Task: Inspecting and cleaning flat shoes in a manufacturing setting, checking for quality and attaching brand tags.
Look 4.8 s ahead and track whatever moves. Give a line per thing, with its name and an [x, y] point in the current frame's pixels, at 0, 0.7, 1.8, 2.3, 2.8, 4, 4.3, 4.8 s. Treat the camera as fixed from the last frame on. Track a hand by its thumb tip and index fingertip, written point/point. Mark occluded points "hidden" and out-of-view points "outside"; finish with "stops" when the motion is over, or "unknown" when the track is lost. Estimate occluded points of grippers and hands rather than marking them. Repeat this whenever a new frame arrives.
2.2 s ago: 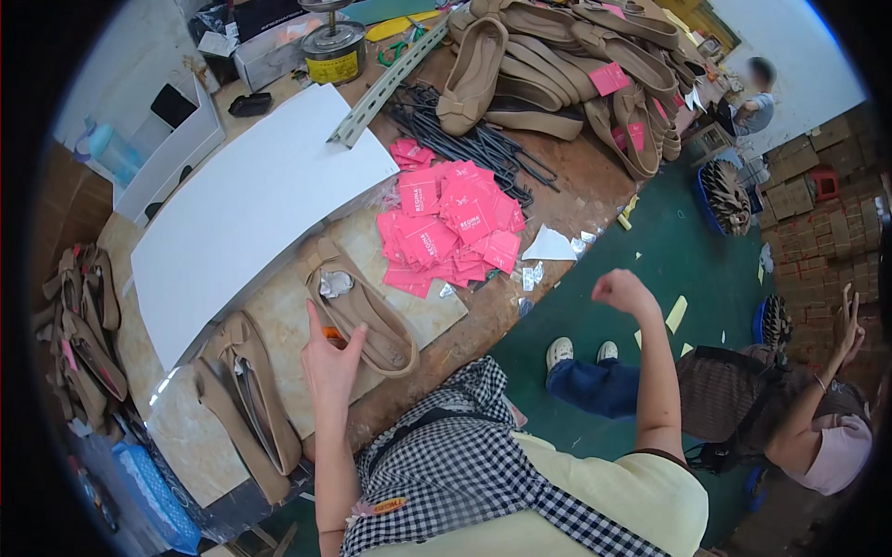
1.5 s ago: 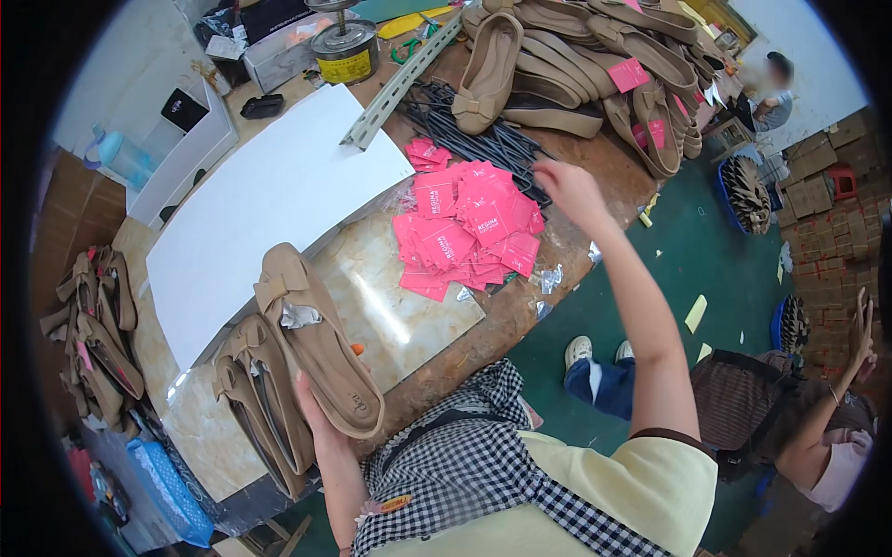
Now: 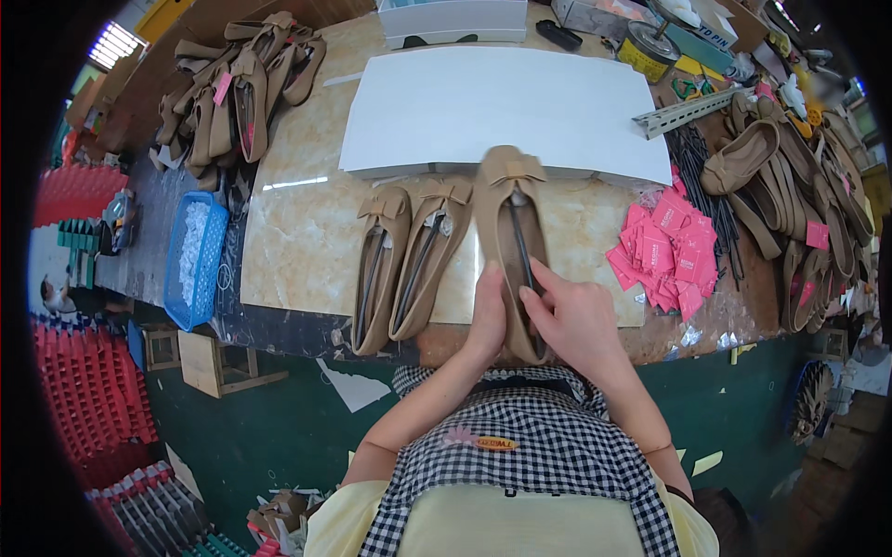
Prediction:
tan flat shoe with bow: [378, 267] [301, 258] hidden hidden hidden hidden hidden hidden
tan flat shoe with bow: [429, 258] [360, 246] hidden hidden hidden hidden hidden hidden
tan flat shoe with bow: [513, 251] [397, 272] hidden hidden hidden hidden hidden hidden
black plastic shoe stick: [523, 251] [392, 272] hidden hidden hidden hidden hidden hidden
tan flat shoe with bow: [740, 156] [740, 156] [744, 161] [559, 177] [462, 287] [479, 235] stops
tan flat shoe with bow: hidden hidden hidden [794, 188] [779, 120] [534, 245] [525, 235] [525, 235]
tan flat shoe with bow: hidden hidden hidden hidden [778, 185] [603, 251] [569, 250] [571, 241]
white tissue paper sheet: hidden hidden hidden hidden hidden [511, 111] [508, 108] [573, 273]
left hand: [471, 261]/[512, 251] [359, 290]/[346, 280] [573, 279]/[591, 260] [534, 200]/[532, 175] [422, 273]/[433, 271] [532, 349]/[528, 331] [518, 113]/[517, 88] [583, 286]/[588, 271]
right hand: [531, 292]/[535, 261] [554, 273]/[544, 262] [735, 190]/[735, 171] [744, 170]/[749, 153] [771, 159]/[777, 139] [626, 282]/[625, 266] [591, 279]/[594, 261] [589, 275]/[565, 267]

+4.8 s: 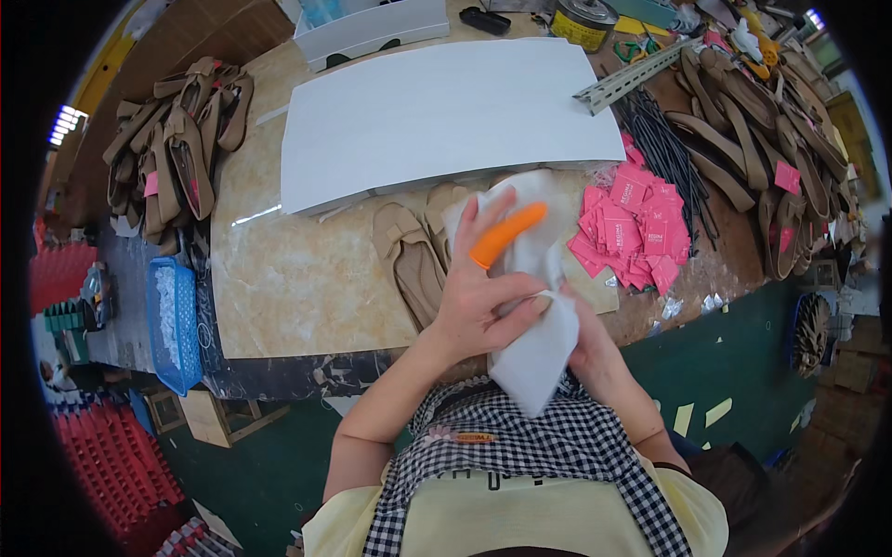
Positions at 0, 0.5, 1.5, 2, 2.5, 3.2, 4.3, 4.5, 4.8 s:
tan flat shoe with bow: [414, 265] [414, 265] [414, 265] [414, 265] [414, 265] [414, 265] [400, 266] [422, 281] [421, 277]
tan flat shoe with bow: [449, 216] [449, 216] [449, 216] [449, 216] [457, 257] [482, 274] stops
white tissue paper sheet: [527, 285] [580, 244] [512, 227] stops
white tissue paper sheet: [449, 123] [449, 123] [441, 121] [497, 298] [469, 270] [456, 235] stops
white tissue paper sheet: hidden hidden hidden [437, 121] [437, 121] [431, 116] [434, 306] [424, 285] [411, 257]
left hand: [539, 298]/[541, 284] [541, 301]/[531, 296] [427, 122]/[415, 93] [500, 287]/[493, 257] [529, 339]/[510, 337] [442, 135]/[423, 94] [480, 348]/[466, 345] [486, 348]/[470, 347] [486, 348]/[471, 351]
right hand: [547, 279]/[523, 271] [566, 269]/[565, 234] [556, 276]/[559, 240] [526, 272]/[519, 226] [479, 262]/[461, 239] [488, 265]/[487, 215] [436, 282]/[427, 268] [410, 268]/[397, 257] [412, 255]/[403, 213]

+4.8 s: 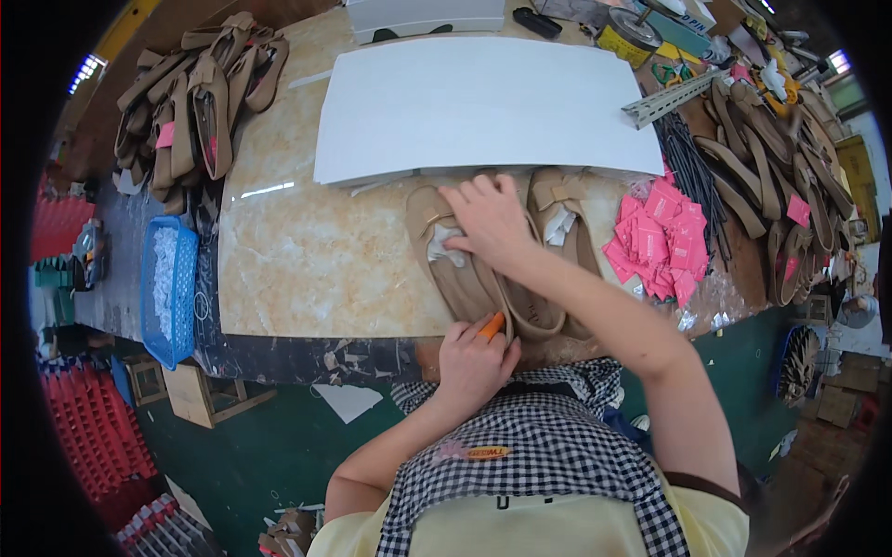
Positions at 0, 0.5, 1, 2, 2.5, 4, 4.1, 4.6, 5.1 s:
tan flat shoe with bow: [457, 265] [439, 268] [457, 229] [396, 267] [351, 286] stops
tan flat shoe with bow: [527, 285] [527, 285] [527, 285] [527, 285] [534, 257] [463, 231] [468, 227] [490, 235] [411, 292]
white tissue paper sheet: [504, 225] [504, 225] [504, 225] [504, 225] [504, 225] [443, 195] [447, 196] [458, 198] [408, 244]
white tissue paper sheet: [446, 244] [423, 238] [453, 186] hidden hidden hidden hidden hidden hidden
black plastic shoe stick: hidden [714, 229] [631, 176] [394, 267] [345, 297] stops
black plastic shoe stick: hidden hidden hidden hidden [704, 208] [513, 235] [495, 234] [483, 241] [401, 298]
black plastic shoe stick: hidden hidden hidden hidden hidden [639, 268] [639, 268] [639, 268] [621, 251]
left hand: [516, 343]/[500, 345] [418, 299]/[395, 270] [421, 259]/[455, 247] [369, 288]/[408, 280] [460, 270]/[439, 238] [411, 249]/[451, 232] [413, 252]/[453, 235] [431, 280]/[460, 251] [536, 280]/[507, 232]
right hand: [448, 242]/[445, 197] [699, 223]/[698, 219] [643, 242]/[646, 217] [611, 256]/[610, 222] [695, 210]/[701, 209] [545, 274]/[534, 244] [528, 285]/[517, 258] [494, 271]/[494, 245] [619, 241]/[622, 238]

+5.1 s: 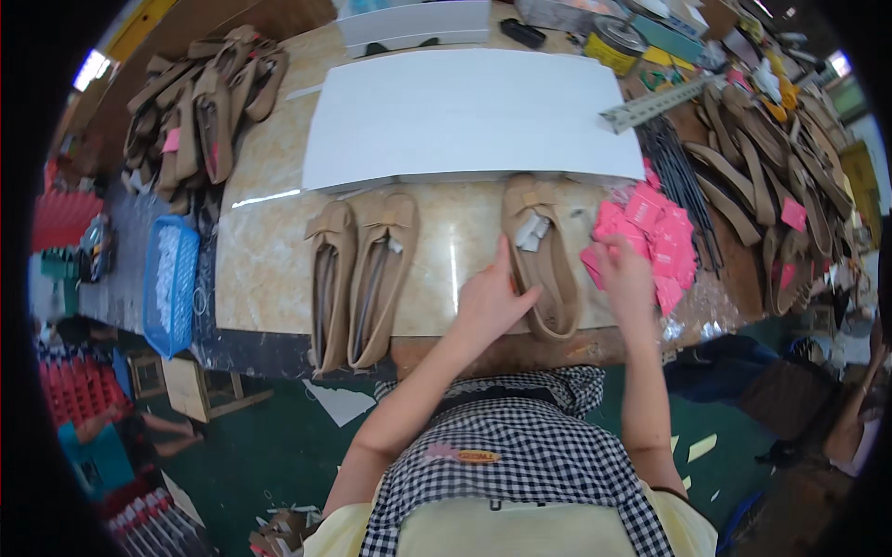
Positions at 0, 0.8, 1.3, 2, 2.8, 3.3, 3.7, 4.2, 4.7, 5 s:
tan flat shoe with bow: [330, 285] [330, 285] [330, 285] [169, 201] hidden hidden hidden hidden hidden hidden
tan flat shoe with bow: [381, 276] [381, 276] [381, 276] [161, 198] hidden hidden hidden hidden hidden hidden
tan flat shoe with bow: [541, 258] [427, 233] [445, 241] [199, 192] hidden hidden hidden hidden hidden hidden
white tissue paper sheet: [531, 231] [418, 207] [442, 211] hidden hidden hidden hidden hidden hidden hidden
black plastic shoe stick: [602, 258] [455, 255] [451, 245] hidden hidden hidden hidden hidden hidden hidden
tan flat shoe with pink tag: hidden hidden hidden hidden [798, 277] [787, 288] [512, 210] [403, 260] [422, 271] [422, 271]
tan flat shoe with pink tag: hidden hidden hidden hidden hidden [769, 279] [552, 205] [486, 270] stops
tan flat shoe with pink tag: hidden hidden hidden hidden [821, 220] [821, 220] [813, 224] [581, 240] [540, 255] [558, 277]
white tissue paper sheet: hidden hidden hidden hidden hidden hidden hidden [512, 111] [473, 111] [549, 147]
left hand: [517, 284]/[492, 237] [402, 265]/[424, 247] [435, 281]/[459, 263] [198, 204]/[196, 200] [489, 247]/[500, 230] [710, 324]/[698, 283] [475, 254]/[473, 241] [382, 288]/[368, 253] [468, 110]/[473, 81] [557, 192]/[549, 185]
right hand: [605, 249]/[609, 246] [504, 316]/[493, 279] [485, 287]/[486, 256] [493, 290]/[484, 282] [751, 281]/[762, 271] [724, 305]/[733, 303] [814, 258]/[816, 255] [581, 324]/[575, 304] [544, 329]/[543, 299] [618, 289]/[636, 244]

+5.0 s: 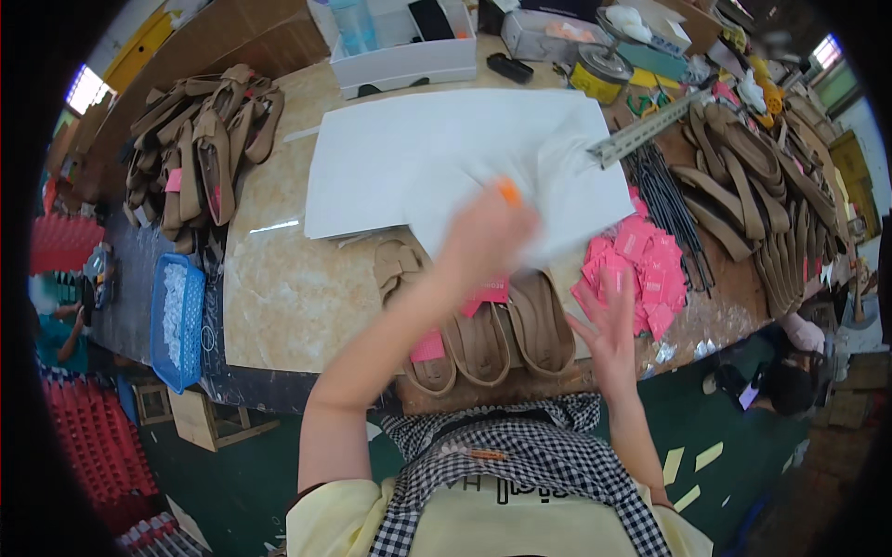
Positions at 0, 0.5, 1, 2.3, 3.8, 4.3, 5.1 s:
tan flat shoe with pink tag: [421, 327] [421, 327] [421, 327] [421, 327] [421, 327] [421, 327] [399, 310]
tan flat shoe with pink tag: [539, 317] [539, 317] [510, 278] [528, 286] stops
white tissue paper sheet: [523, 188] [516, 352] [508, 278] [521, 264] stops
white tissue paper sheet: hidden [469, 166] [469, 166] [475, 322] [457, 275] stops
white tissue paper sheet: hidden hidden hidden [438, 169] [448, 160] [441, 350] [394, 313]
left hand: [534, 232]/[525, 226] [510, 293]/[511, 276] [564, 386]/[547, 352] [457, 284]/[458, 245] [452, 165]/[441, 136] [452, 361]/[449, 345] [480, 385]/[449, 352]
right hand: [598, 324]/[614, 277] [506, 379]/[520, 305] [513, 296]/[507, 266] [476, 334]/[476, 274] [519, 317]/[521, 276] [475, 325]/[460, 279] [404, 308]/[393, 292]

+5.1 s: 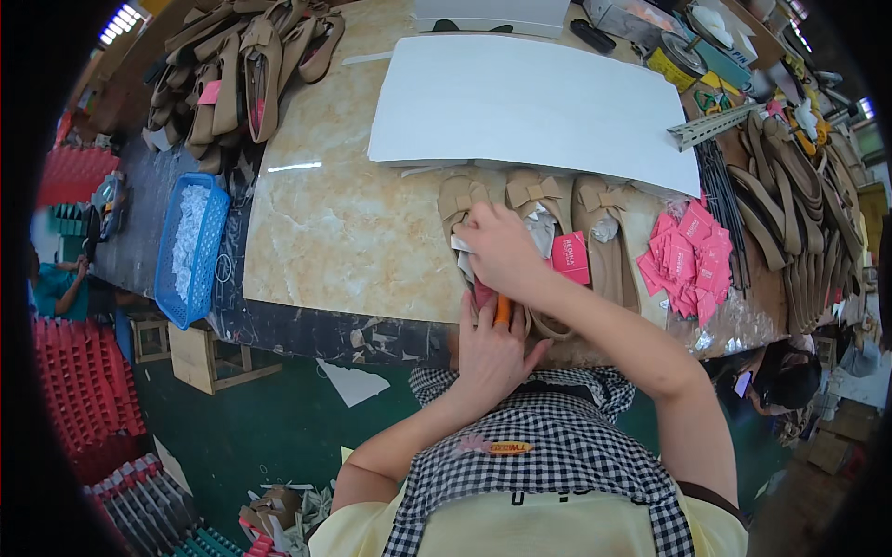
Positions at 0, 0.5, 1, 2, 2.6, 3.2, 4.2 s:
tan flat shoe with pink tag: [471, 251] [488, 258] [510, 234] [507, 216] [388, 255] [378, 262] [378, 262]
tan flat shoe with pink tag: [544, 244] [544, 244] [544, 244] [544, 244] [544, 244] [548, 242] [476, 250]
white tissue paper sheet: [539, 226] [539, 226] [539, 226] [539, 226] [539, 226] [536, 210] [463, 208]
white tissue paper sheet: [464, 253] [470, 231] [495, 193] [500, 184] [379, 229] stops
black plastic shoe stick: hidden hidden [729, 237] [530, 204] [450, 236] [370, 272] [370, 272]
black plastic shoe stick: hidden hidden hidden hidden [741, 251] [641, 217] [460, 261]
left hand: [543, 344]/[515, 304] [500, 329]/[489, 283] [471, 236]/[516, 236] [482, 263]/[508, 230] [374, 262]/[342, 238] [487, 246]/[519, 249] [452, 256]/[473, 253]
right hand: [475, 250]/[466, 231] [477, 222]/[484, 175] [729, 244]/[729, 246] [579, 241]/[576, 217] [743, 264]/[744, 267] [656, 285]/[660, 269] [654, 275]/[650, 250]

